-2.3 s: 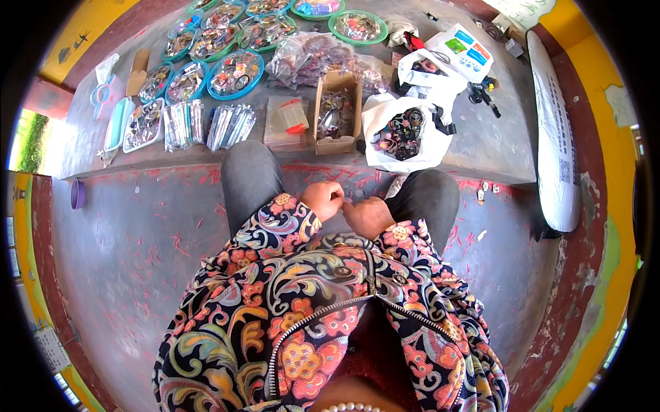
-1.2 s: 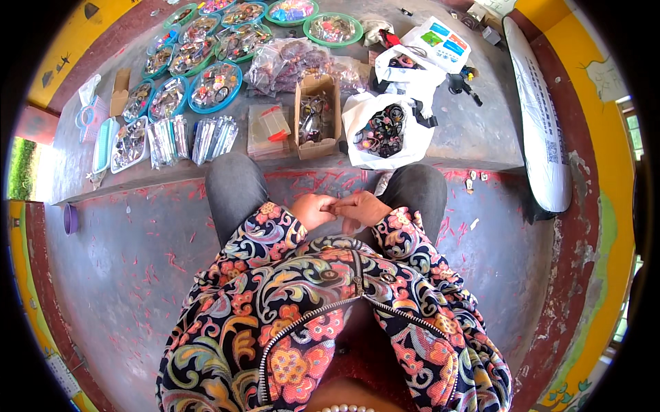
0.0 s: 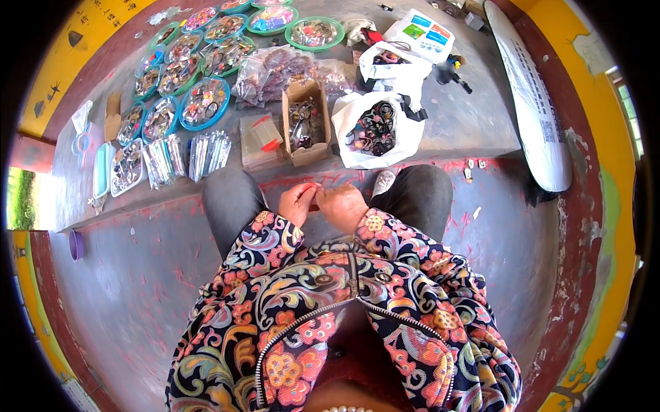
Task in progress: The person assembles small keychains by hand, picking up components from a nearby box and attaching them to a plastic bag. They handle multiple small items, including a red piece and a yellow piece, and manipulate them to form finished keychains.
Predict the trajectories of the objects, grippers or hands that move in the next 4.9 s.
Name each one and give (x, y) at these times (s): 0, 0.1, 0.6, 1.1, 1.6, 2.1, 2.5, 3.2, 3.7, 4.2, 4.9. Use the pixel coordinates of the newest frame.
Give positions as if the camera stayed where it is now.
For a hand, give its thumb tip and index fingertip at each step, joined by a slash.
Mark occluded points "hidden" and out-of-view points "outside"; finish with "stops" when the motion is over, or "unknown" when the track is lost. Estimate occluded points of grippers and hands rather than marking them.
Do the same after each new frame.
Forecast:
small clear plastic bag with red strip: (315, 188) (316, 188) (312, 190) (317, 193) (321, 194) (325, 193) (316, 190) (303, 188) (313, 191) (322, 194) (274, 188)
black cord loop with red charm: hidden hidden hidden hidden hidden hidden (382, 126) (334, 167) (335, 170) (327, 182) (285, 184)
left hand: (313, 187)/(319, 185) (311, 187)/(318, 185) (309, 190)/(315, 189) (319, 194)/(323, 193) (320, 196)/(323, 194) (322, 194)/(325, 193) (316, 189)/(320, 188) (301, 191)/(310, 185) (316, 192)/(324, 184) (322, 196)/(328, 189) (273, 194)/(285, 192)
right hand: (325, 204)/(324, 198) (324, 205)/(323, 198) (390, 120)/(388, 122) (389, 147)/(394, 149) (384, 149)/(387, 151) (399, 113)/(396, 114) (390, 114)/(380, 119) (336, 158)/(326, 162) (339, 157)/(333, 174) (328, 174)/(332, 188) (331, 186)/(338, 192)

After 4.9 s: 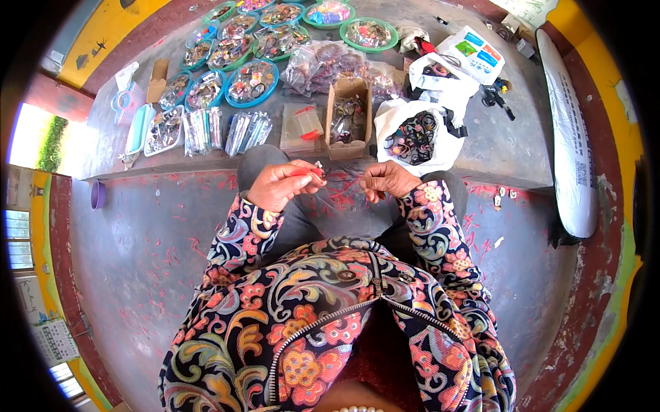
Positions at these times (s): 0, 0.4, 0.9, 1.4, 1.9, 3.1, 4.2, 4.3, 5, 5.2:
small clear plastic bag with red strip: (306, 173) (326, 191) (327, 191) (338, 196) (339, 200) (339, 210) (317, 159) (314, 162) (320, 166) (324, 165)
black cord loop with red charm: (319, 171) (338, 190) (345, 193) (342, 191) (350, 194) (348, 208) (343, 183) (337, 184) (334, 193) (334, 194)
left hand: (305, 178)/(317, 179) (320, 195)/(329, 197) (323, 195)/(332, 194) (333, 195)/(338, 194) (335, 195)/(340, 197) (339, 190)/(349, 196) (325, 162)/(340, 156) (320, 162)/(336, 156) (327, 166)/(337, 161) (329, 168)/(342, 163)
right hand: (363, 183)/(368, 190) (348, 169)/(330, 166) (348, 188)/(345, 187) (350, 189)/(346, 186) (352, 197)/(347, 194) (355, 212)/(343, 204) (354, 176)/(349, 170) (351, 182)/(347, 172) (342, 205)/(335, 187) (338, 210)/(334, 183)

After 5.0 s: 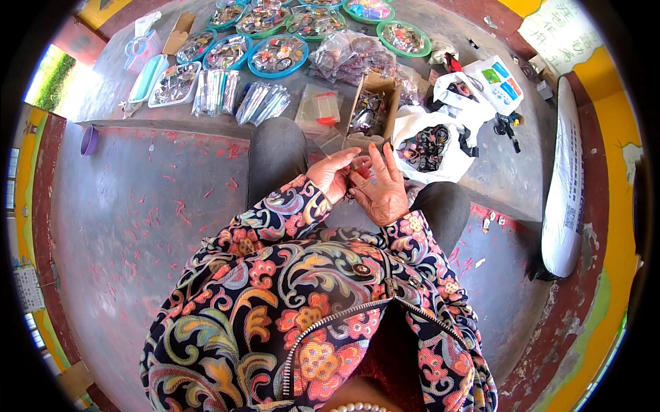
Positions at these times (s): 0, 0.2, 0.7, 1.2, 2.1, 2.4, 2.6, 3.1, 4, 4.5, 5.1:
small clear plastic bag with red strip: (341, 152) (346, 153) (346, 156) (341, 154) (342, 156) (343, 157) (339, 157) (346, 158) (368, 165) (380, 174) (371, 170)
black cord loop with red charm: (351, 182) (350, 183) (351, 184) (349, 184) (354, 188) (354, 188) (350, 187) (355, 186) (368, 170) stops
left hand: (349, 154)/(359, 152) (351, 157)/(364, 154) (356, 166)/(365, 164) (342, 149)/(355, 158) (356, 163)/(359, 155) (358, 160)/(359, 154) (346, 154)/(351, 154) (359, 162)/(364, 161) (361, 157)/(367, 156) (360, 191)/(363, 182) (363, 180)/(369, 177)
right hand: (356, 195)/(354, 176) (351, 200)/(353, 173) (357, 205)/(358, 167) (353, 207)/(356, 166) (362, 195)/(358, 170) (367, 193)/(358, 166) (364, 195)/(353, 167) (373, 194)/(356, 167) (372, 177)/(374, 176) (389, 172)/(396, 163) (380, 177)/(389, 163)

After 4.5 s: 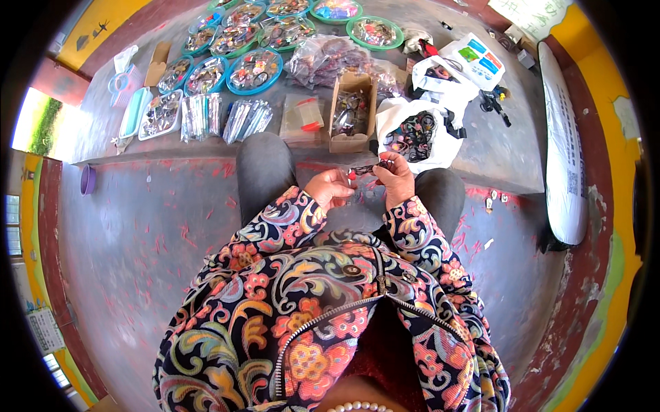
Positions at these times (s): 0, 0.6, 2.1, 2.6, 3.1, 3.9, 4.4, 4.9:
small clear plastic bag with red strip: (366, 171) (356, 169) (353, 181) stops
black cord loop with red charm: (363, 171) (357, 171) (353, 185) (354, 178) (354, 180) (354, 180) (350, 185) (351, 186)
right hand: (375, 168)/(380, 157) (366, 174)/(373, 159) (364, 187)/(356, 177) (371, 182)/(365, 172) (367, 183)/(362, 172) (365, 183)/(361, 173) (359, 190)/(353, 180) (361, 189)/(356, 180)

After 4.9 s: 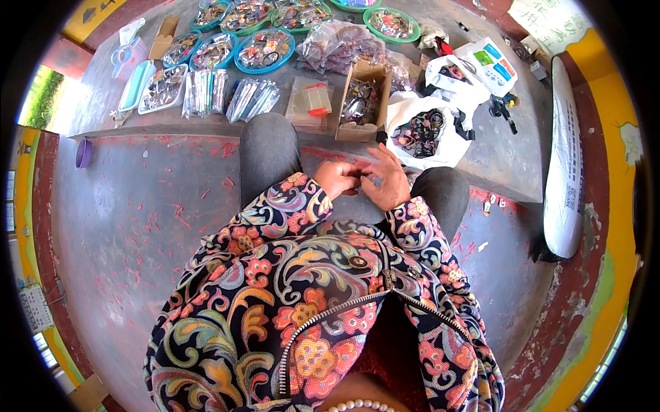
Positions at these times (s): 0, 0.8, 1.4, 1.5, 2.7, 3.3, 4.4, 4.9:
left hand: (361, 180)/(366, 174) (354, 167)/(359, 166) (354, 162)/(358, 163) (354, 163)/(358, 164) (352, 164)/(357, 165) (354, 171)/(362, 175) stops
right hand: (368, 181)/(364, 171) (368, 168)/(367, 160) (370, 165)/(367, 166) (371, 165)/(368, 166) (369, 167)/(367, 160) (366, 173)/(365, 166) (374, 167)/(376, 159) (371, 165)/(368, 168)

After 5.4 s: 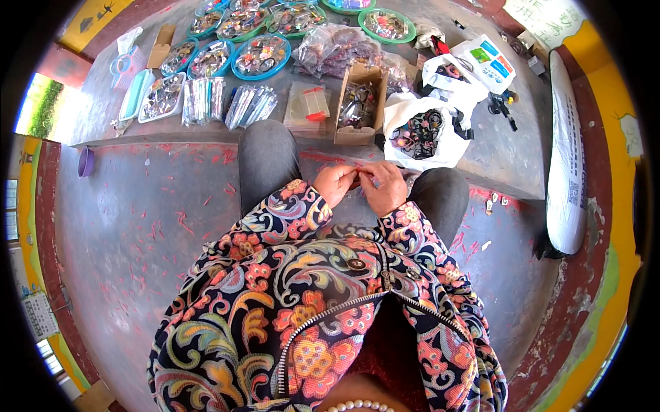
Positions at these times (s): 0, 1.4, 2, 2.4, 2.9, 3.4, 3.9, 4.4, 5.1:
right hand: (366, 175)/(367, 169) (362, 180)/(366, 175) (362, 179)/(364, 175) (366, 177)/(368, 175) (365, 177)/(367, 175) (363, 176)/(365, 173) (367, 174)/(367, 172) (381, 170)/(379, 171) (474, 249)/(476, 247)

